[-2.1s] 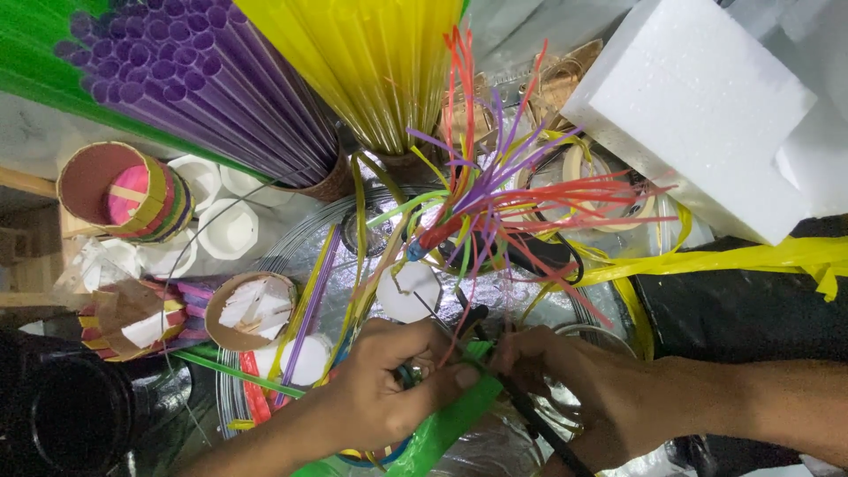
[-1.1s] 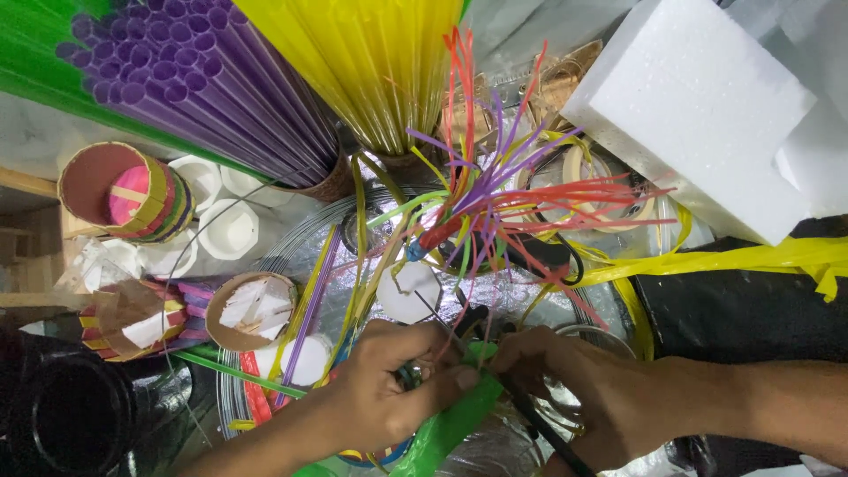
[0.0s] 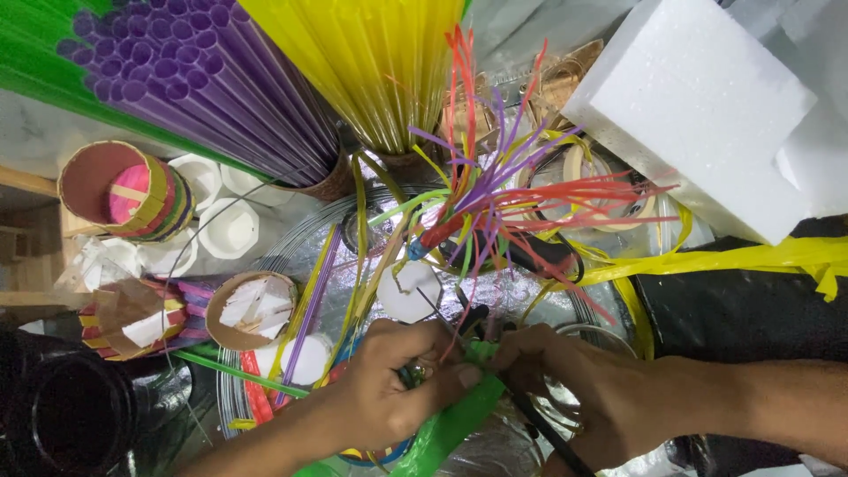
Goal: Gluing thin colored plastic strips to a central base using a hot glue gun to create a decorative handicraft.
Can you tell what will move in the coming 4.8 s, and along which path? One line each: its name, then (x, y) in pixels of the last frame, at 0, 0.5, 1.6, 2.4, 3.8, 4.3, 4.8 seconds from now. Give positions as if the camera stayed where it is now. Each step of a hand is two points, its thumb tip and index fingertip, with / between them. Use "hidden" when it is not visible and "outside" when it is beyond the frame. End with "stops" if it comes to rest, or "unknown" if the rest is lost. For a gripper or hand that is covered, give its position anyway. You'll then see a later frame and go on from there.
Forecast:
right hand: (546, 476)/(501, 363) (546, 473)/(500, 363) (546, 476)/(502, 354) (546, 476)/(507, 363) (545, 475)/(497, 311) outside/(496, 333) outside/(499, 341)

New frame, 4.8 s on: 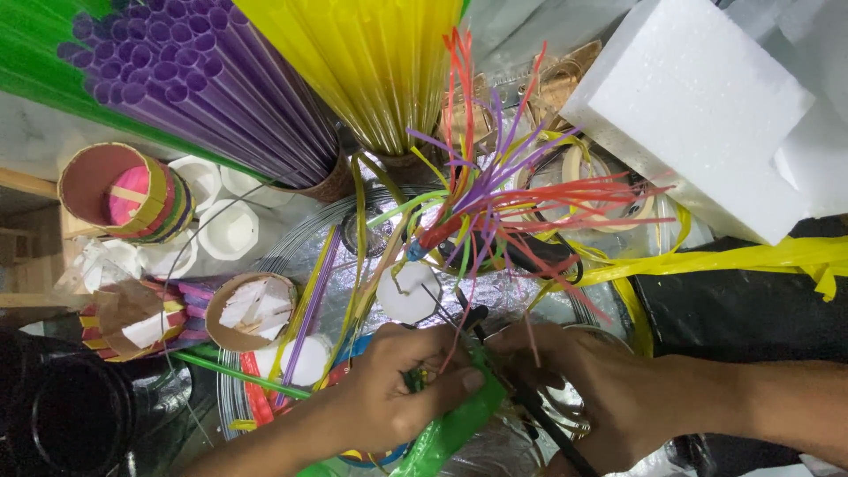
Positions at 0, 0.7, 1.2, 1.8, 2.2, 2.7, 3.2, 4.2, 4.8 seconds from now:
multicolored plastic strip flower on wire stem: (480, 205) (480, 205) (480, 205) (480, 205) (550, 238) (485, 212) stops
black-handled scissors: (526, 400) (527, 400) (527, 398) (578, 343) (562, 338) (521, 344) hidden hidden hidden
long green plastic ribbon: (452, 427) (452, 426) (448, 425) (452, 411) (426, 439) stops
left hand: (478, 374)/(454, 387) (475, 375)/(453, 388) (471, 373)/(436, 386) (392, 394)/(404, 427) (369, 370)/(402, 362) (381, 380)/(398, 365) (375, 407)/(417, 369) (436, 364)/(432, 334) (418, 346)/(419, 337)
right hand: outside/(499, 341) outside/(498, 345) (551, 476)/(498, 351) (585, 404)/(569, 328) (650, 360)/(598, 338) (558, 407)/(542, 375) (500, 367)/(465, 368) (462, 353)/(461, 349) (450, 343)/(439, 333)

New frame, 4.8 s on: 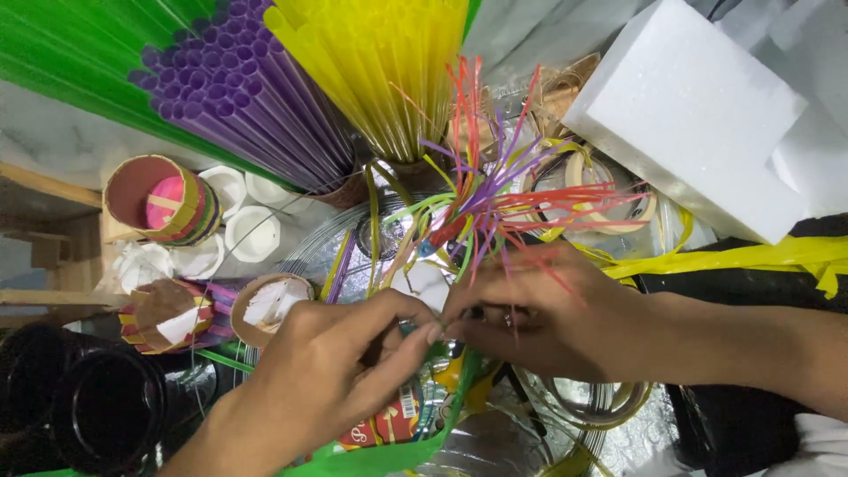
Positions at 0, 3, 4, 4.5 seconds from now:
multicolored plastic strip flower on wire stem: (485, 208) (487, 215) (483, 217) (484, 227)
left hand: (426, 334)/(427, 327) (429, 265)/(409, 240) (442, 262)/(420, 238) (439, 268)/(420, 247)
right hand: (456, 333)/(445, 323) (473, 256)/(481, 235) (495, 258)/(489, 243) (478, 257)/(496, 244)

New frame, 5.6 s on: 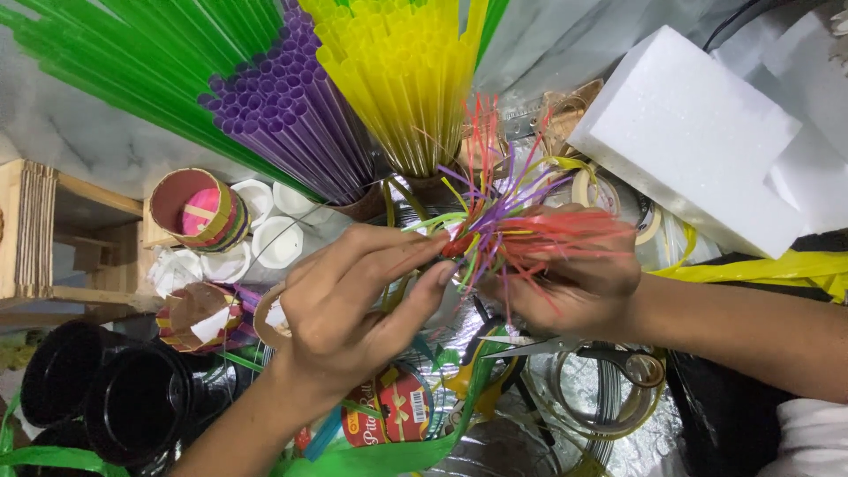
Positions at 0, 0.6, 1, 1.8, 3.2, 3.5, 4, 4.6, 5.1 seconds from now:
multicolored plastic strip flower on wire stem: (490, 228) (494, 225) (493, 232) (484, 229) (473, 215) (484, 216) (481, 181) (465, 184) (483, 191)
small green plastic leaf piece: hidden hidden hidden hidden hidden (434, 292) (436, 270) (417, 266) (435, 272)
black hot glue gun: hidden hidden hidden hidden (494, 263) (500, 265) (605, 315) (555, 289) (571, 296)
left hand: (449, 261)/(431, 243) (453, 266)/(435, 242) (453, 264)/(436, 244) (448, 261)/(432, 243) (443, 264)/(434, 259) (421, 275)/(423, 261) (428, 264)/(428, 248) (416, 259)/(403, 250) (427, 264)/(423, 255)
right hand: (476, 266)/(511, 272) (496, 270)/(479, 232) (501, 268)/(516, 253) (517, 280)/(525, 279) (505, 276)/(494, 220) (512, 285)/(503, 231) (587, 273)/(571, 262) (533, 250)/(537, 234) (547, 248)/(548, 237)

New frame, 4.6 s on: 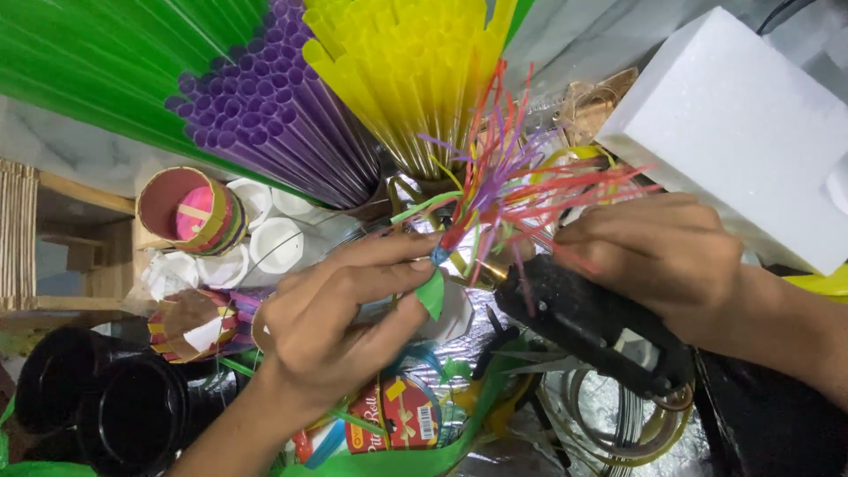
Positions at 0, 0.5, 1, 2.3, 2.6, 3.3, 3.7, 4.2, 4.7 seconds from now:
multicolored plastic strip flower on wire stem: (488, 199) (510, 210) (512, 213) (520, 215) (522, 217) (519, 217) stops
small green plastic leaf piece: (431, 294) (451, 303) stops
black hot glue gun: (590, 322) (603, 324) (602, 324) (606, 323) (617, 323) (618, 325) (619, 327) (610, 323) (626, 331)
left hand: (429, 286)/(414, 275) (442, 293)/(437, 282) stops
right hand: (565, 276)/(569, 255) (576, 266)/(578, 253) (597, 267)/(576, 250) (606, 271)/(583, 254) (589, 273)/(590, 261) (592, 266)/(594, 254) (610, 274)/(588, 255) (594, 276)/(578, 254) (591, 272)/(590, 258)

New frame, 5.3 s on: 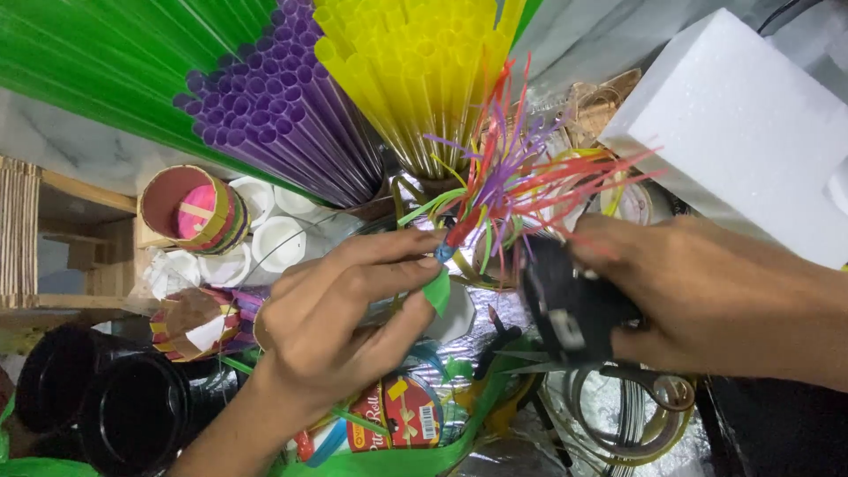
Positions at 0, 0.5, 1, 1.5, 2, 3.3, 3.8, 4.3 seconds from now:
multicolored plastic strip flower on wire stem: (490, 199) (498, 209) (507, 210) (507, 210) (507, 210) (511, 223) (509, 226) (507, 228)
small green plastic leaf piece: (437, 293) (442, 297) (446, 303) (479, 353) (508, 274) (501, 264) hidden hidden
black hot glue gun: (570, 302) (505, 265) (500, 267) (500, 267) (500, 267) hidden hidden hidden
left hand: (433, 276)/(419, 267) (431, 281)/(426, 274) (434, 294)/(435, 278) (475, 358)/(473, 332) (442, 275)/(418, 249) (481, 271)/(447, 235) (480, 263)/(457, 238) (475, 261)/(453, 238)
right hand: (613, 333)/(584, 285) (514, 286)/(525, 225) (510, 326)/(548, 283) (520, 355)/(498, 344) (513, 282)/(537, 258) (522, 277)/(536, 245) (517, 266)/(530, 246) (504, 280)/(511, 252)

